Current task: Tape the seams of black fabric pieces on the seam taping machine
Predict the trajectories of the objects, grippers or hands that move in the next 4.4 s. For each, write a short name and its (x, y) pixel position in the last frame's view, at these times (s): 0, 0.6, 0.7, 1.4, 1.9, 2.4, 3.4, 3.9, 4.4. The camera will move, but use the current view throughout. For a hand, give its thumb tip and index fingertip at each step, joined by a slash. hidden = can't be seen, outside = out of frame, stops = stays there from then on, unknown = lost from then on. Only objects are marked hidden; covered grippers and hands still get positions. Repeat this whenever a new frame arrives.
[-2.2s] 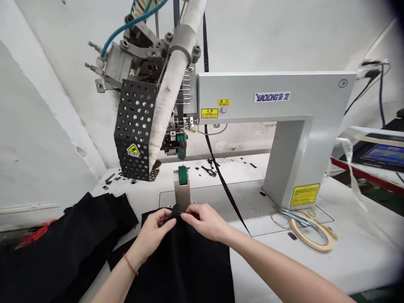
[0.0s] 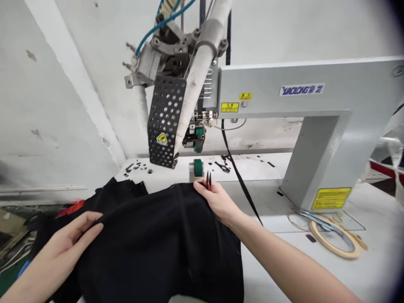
small thread snips: (209, 181) (202, 209) (203, 209) (216, 256) (212, 261) (210, 259) (208, 225) (186, 241) (172, 204)
black fabric piece: (161, 240) (174, 249) (175, 249) (176, 244) (176, 243) (177, 246) (175, 251) (109, 250) (78, 227)
left hand: (100, 224)/(102, 217) (200, 288)/(200, 264) (197, 273)/(200, 266) (200, 256)/(202, 261) (201, 253)/(200, 261) (202, 254)/(201, 262) (143, 252)/(137, 257) (25, 297)/(25, 292) (104, 244)/(105, 235)
right hand: (195, 181)/(197, 189) (198, 210)/(200, 213) (199, 210)/(199, 211) (214, 261)/(217, 258) (207, 266)/(213, 263) (205, 264)/(211, 262) (204, 227)/(208, 228) (177, 221)/(160, 214) (170, 205)/(166, 204)

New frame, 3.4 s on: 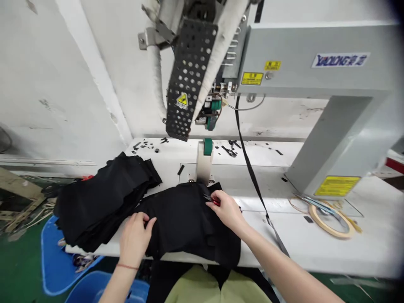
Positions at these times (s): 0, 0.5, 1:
small thread snips: (212, 199) (195, 205) (179, 178)
black fabric piece: (180, 219) (122, 208) (93, 188)
left hand: (151, 216)/(145, 220) (55, 234)/(54, 230) (118, 205)/(118, 198)
right hand: (208, 200)/(212, 201) (187, 189)/(171, 182) (178, 178)/(174, 177)

